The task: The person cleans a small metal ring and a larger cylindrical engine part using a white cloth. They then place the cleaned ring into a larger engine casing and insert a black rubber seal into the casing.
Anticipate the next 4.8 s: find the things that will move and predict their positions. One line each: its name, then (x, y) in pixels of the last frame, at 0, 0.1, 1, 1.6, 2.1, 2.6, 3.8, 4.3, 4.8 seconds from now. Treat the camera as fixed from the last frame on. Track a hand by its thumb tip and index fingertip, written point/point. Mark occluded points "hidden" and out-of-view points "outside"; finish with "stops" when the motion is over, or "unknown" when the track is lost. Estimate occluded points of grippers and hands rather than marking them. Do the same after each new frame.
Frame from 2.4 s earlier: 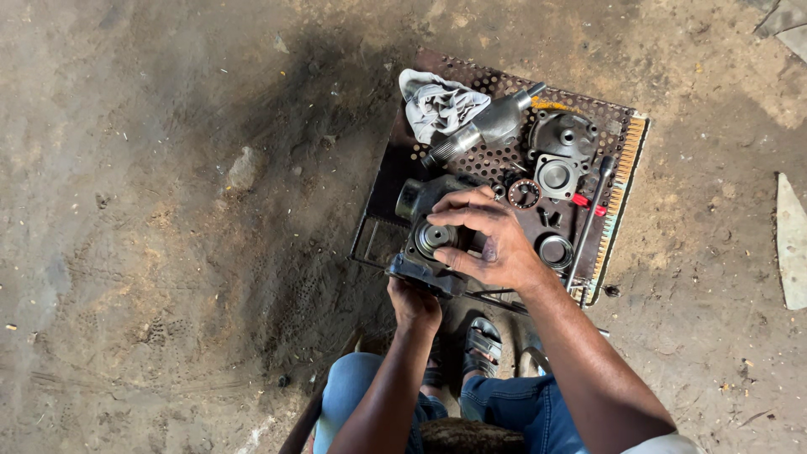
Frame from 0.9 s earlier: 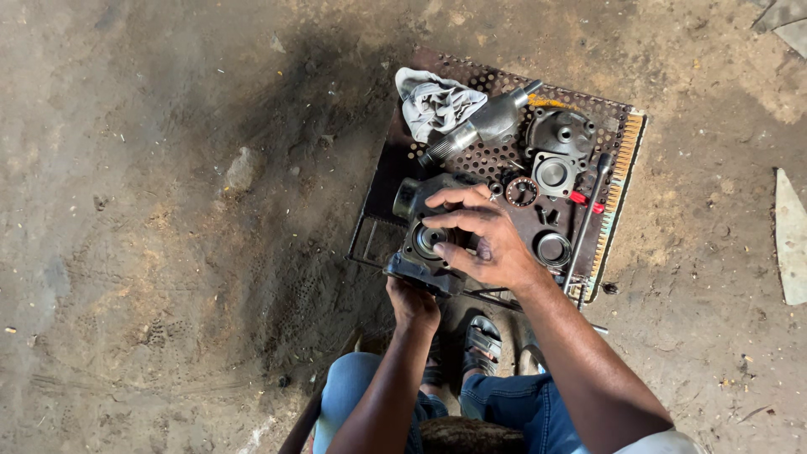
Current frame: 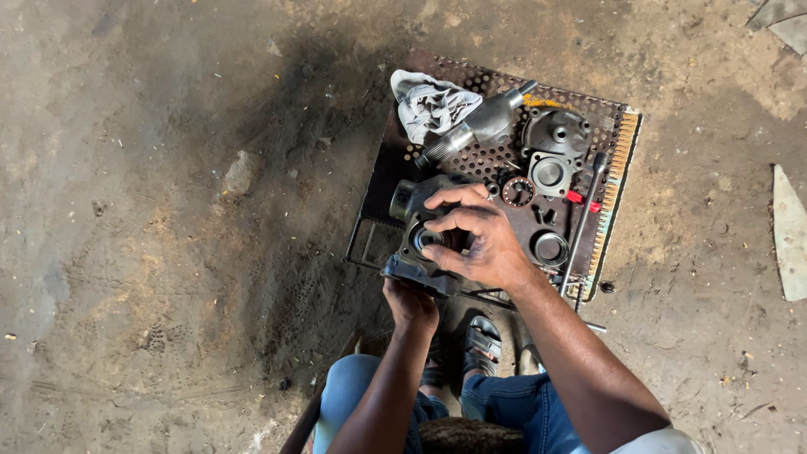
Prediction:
grey cast-metal engine casing: (424, 231) (423, 231) (426, 230) (426, 228) (425, 230) (423, 231) (420, 233) (434, 212) (441, 208)
steel shaft with round collar: (429, 240) (429, 240) (429, 238) (429, 238) (428, 240) (426, 241) (426, 243) (429, 220) (436, 220)
left hand: (392, 265)/(408, 250) (394, 265)/(410, 250) (405, 273)/(409, 263) (416, 263)/(420, 251) (416, 263)/(423, 250) (412, 261)/(421, 248) (411, 264)/(419, 250) (363, 260)/(364, 259) (467, 274)/(440, 220)
right hand: (428, 255)/(431, 231) (427, 254)/(433, 232) (454, 222)/(447, 211) (455, 219)/(449, 205) (453, 221)/(448, 207) (447, 238)/(436, 224) (432, 251)/(425, 232) (496, 181)/(491, 174) (437, 286)/(433, 294)

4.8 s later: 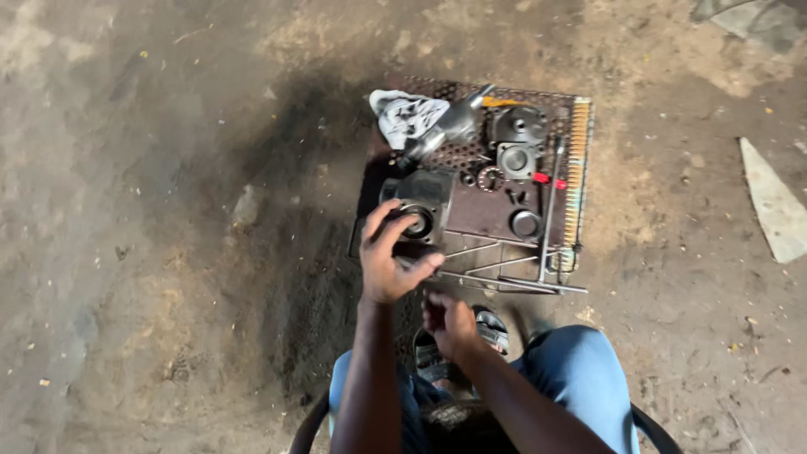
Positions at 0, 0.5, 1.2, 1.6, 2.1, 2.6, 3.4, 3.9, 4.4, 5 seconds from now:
grey cast-metal engine casing: (420, 214) (424, 244) (422, 244) (424, 244) (423, 246) (424, 245) (411, 230) (418, 232) stops
steel shaft with round collar: (416, 224) (421, 259) (420, 257) (422, 257) (420, 261) (421, 260) (410, 241) (413, 248) stops
copper-coloured ball bearing ring: (490, 179) (490, 179) (490, 179) (490, 179) (490, 179) (490, 179) (490, 179) (490, 179) (492, 200) hidden
left hand: (443, 261)/(414, 218) (450, 287)/(416, 244) (447, 280)/(413, 244) (448, 281)/(416, 246) (446, 281)/(415, 247) (446, 280)/(415, 247) (440, 277)/(403, 233) (418, 256)/(409, 237) (403, 248)/(403, 235) (389, 246)/(391, 234)
right hand: (437, 296)/(434, 303) (433, 279)/(411, 272) (441, 275)/(413, 268) (438, 273)/(409, 269) (431, 283)/(411, 279) (428, 289)/(409, 283) (406, 345)/(412, 357) (494, 213)/(492, 206) (486, 225)/(487, 207) (513, 190)/(510, 185)

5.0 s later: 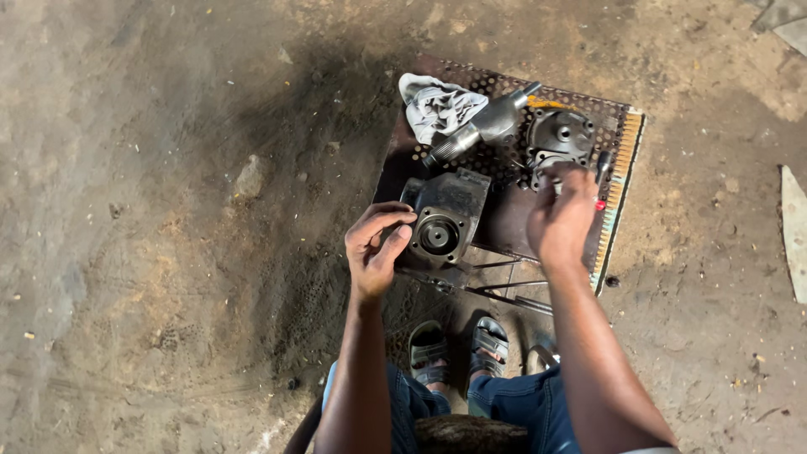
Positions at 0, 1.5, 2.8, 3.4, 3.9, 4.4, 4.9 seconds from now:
dark steel ring: (549, 238) (549, 238) (549, 238) hidden hidden (449, 225) (434, 228)
left hand: (408, 228)/(411, 215) (425, 248)/(432, 223) (423, 245)/(427, 223) (410, 233)/(412, 220) (408, 232)/(409, 220) (414, 230)/(416, 210) (421, 244)/(419, 211)
right hand: (553, 179)/(551, 173) (552, 159)/(546, 166) (593, 151)/(588, 159) (532, 247)/(542, 230) (550, 220)/(556, 212) (462, 222)/(458, 201) (452, 257)/(446, 212)

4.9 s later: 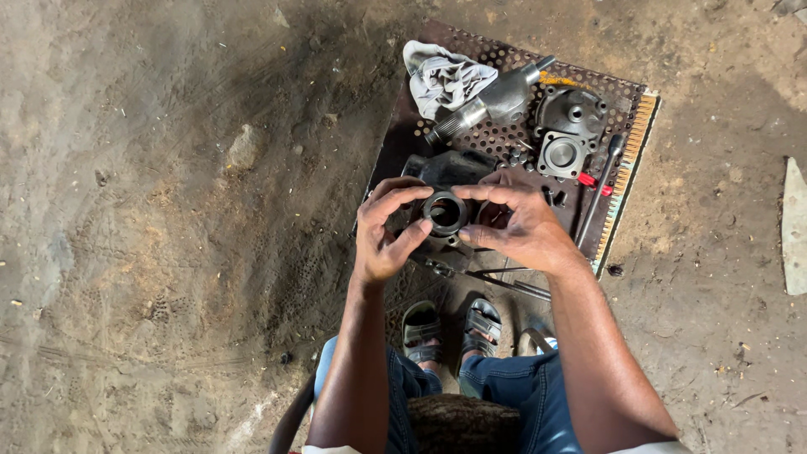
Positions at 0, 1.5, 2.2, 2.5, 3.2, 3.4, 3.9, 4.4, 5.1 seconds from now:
left hand: (429, 227)/(428, 192) (440, 237)/(430, 195) (468, 224)/(465, 192) (462, 221)/(459, 194) (435, 221)/(432, 201) (419, 204)/(414, 186) (421, 200)/(419, 195) (422, 200)/(420, 195) (456, 231)/(451, 192)
right hand: (460, 242)/(456, 194) (453, 230)/(446, 185) (446, 234)/(442, 192) (454, 233)/(451, 192) (452, 231)/(447, 189) (448, 237)/(446, 190) (449, 235)/(447, 189) (449, 239)/(447, 190) (574, 174)/(578, 161)

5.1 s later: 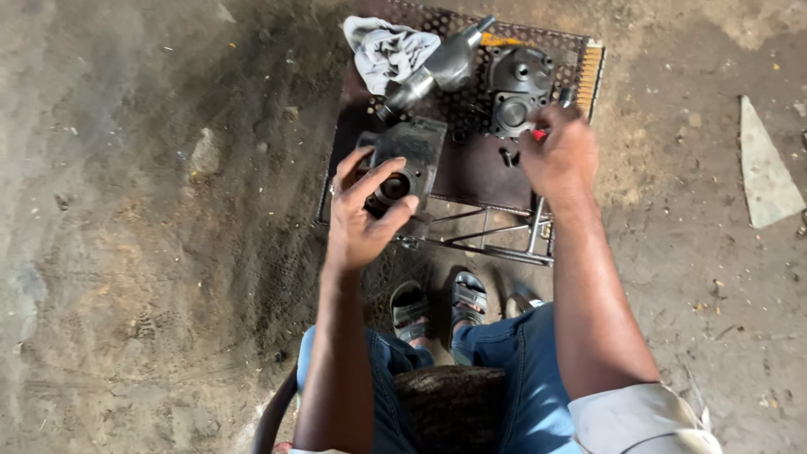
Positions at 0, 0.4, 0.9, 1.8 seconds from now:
T-handle socket wrench: (537, 221) (537, 221) (558, 148) (519, 188)
left hand: (410, 202)/(398, 163) (387, 209)/(388, 189) (383, 203)/(378, 180) (393, 211)/(382, 172)
right hand: (525, 134)/(527, 121) (528, 172)/(529, 150) (535, 164)/(548, 151) (507, 143)/(508, 97)

